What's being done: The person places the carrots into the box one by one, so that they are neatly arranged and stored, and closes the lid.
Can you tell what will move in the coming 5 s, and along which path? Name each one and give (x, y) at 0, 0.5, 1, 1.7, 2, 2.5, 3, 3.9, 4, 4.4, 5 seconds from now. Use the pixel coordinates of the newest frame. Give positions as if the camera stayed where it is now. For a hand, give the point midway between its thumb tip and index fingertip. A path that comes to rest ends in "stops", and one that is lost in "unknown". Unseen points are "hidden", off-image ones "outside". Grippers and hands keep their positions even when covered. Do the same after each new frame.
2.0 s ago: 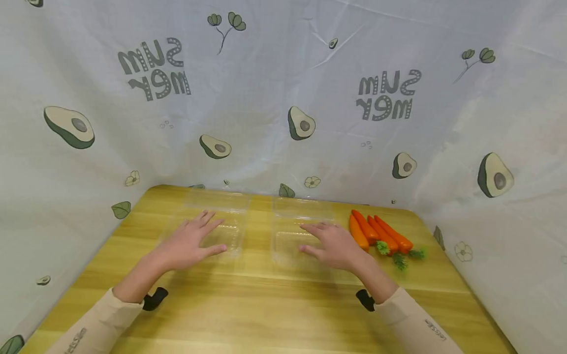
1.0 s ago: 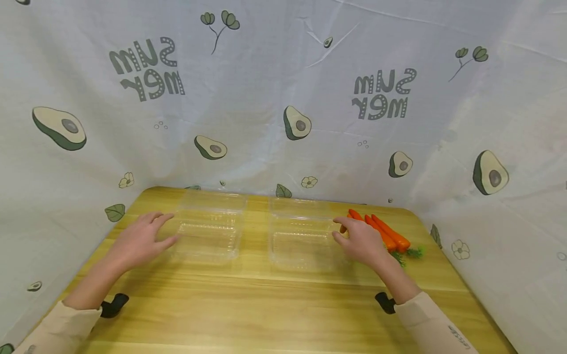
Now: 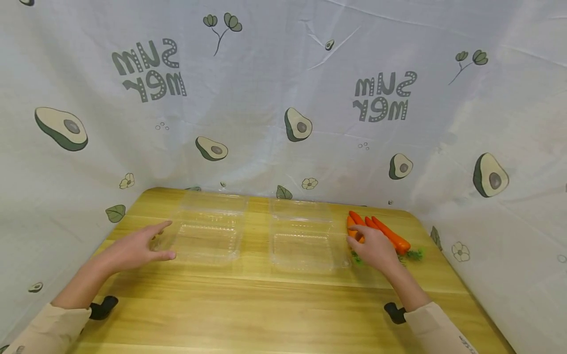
right hand: (360, 235) (366, 236) (371, 240) (373, 244) (372, 249) (372, 254) (373, 255) (374, 250) (373, 250) (373, 247) (370, 237)

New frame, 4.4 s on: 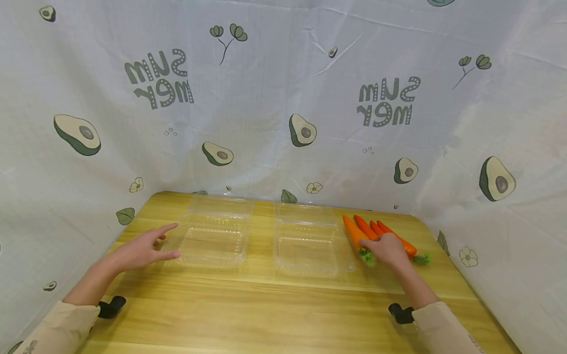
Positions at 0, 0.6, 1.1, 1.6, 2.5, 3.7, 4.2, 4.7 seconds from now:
light orange carrot: (354, 233) (349, 224) (337, 220) (321, 216) (285, 212) (250, 212) (235, 217) (222, 225)
right hand: (378, 251) (374, 241) (358, 234) (343, 229) (307, 224) (274, 220) (259, 224) (248, 231)

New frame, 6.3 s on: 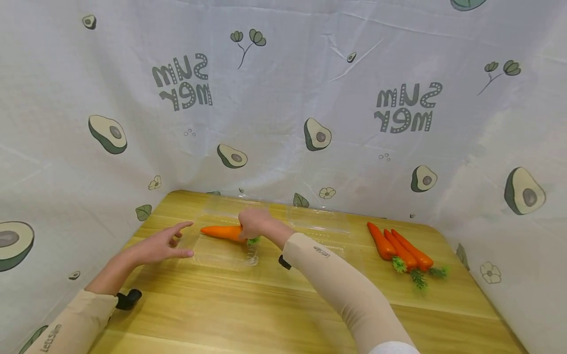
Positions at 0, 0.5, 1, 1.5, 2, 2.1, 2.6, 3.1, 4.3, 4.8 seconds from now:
right hand: (255, 238) (255, 237) (257, 232) (267, 226) (286, 218) (290, 218) (313, 216) (336, 216) (375, 224) (384, 228)

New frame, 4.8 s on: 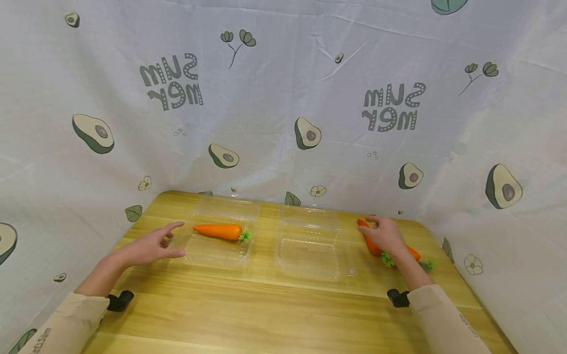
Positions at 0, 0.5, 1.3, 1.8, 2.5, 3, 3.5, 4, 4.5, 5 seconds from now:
dark orange carrot: (370, 241) (370, 241) (370, 235) (370, 233) (370, 233) (370, 234) (370, 233) (369, 231) (365, 222) (354, 212)
right hand: (374, 224) (380, 231) (386, 243) (389, 249) (391, 251) (390, 253) (391, 252) (392, 248) (386, 241) (374, 229)

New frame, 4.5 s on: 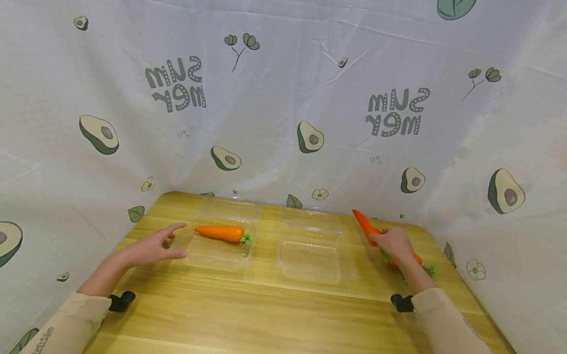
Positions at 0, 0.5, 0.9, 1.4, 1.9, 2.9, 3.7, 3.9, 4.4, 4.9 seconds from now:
dark orange carrot: (367, 227) (355, 218) (345, 212) (331, 208) (314, 207) (274, 212) (242, 223) (234, 228) (220, 232) (216, 244)
right hand: (388, 246) (376, 234) (365, 226) (352, 220) (336, 217) (297, 220) (267, 229) (259, 232) (246, 238) (243, 251)

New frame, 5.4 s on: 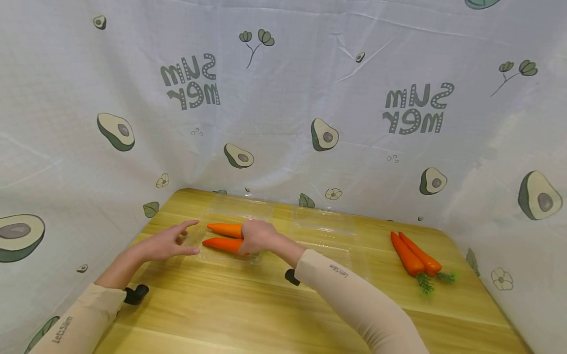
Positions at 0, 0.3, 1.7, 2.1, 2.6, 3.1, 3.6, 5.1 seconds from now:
right hand: (245, 244) (229, 241) (272, 218) (277, 215) (280, 216) stops

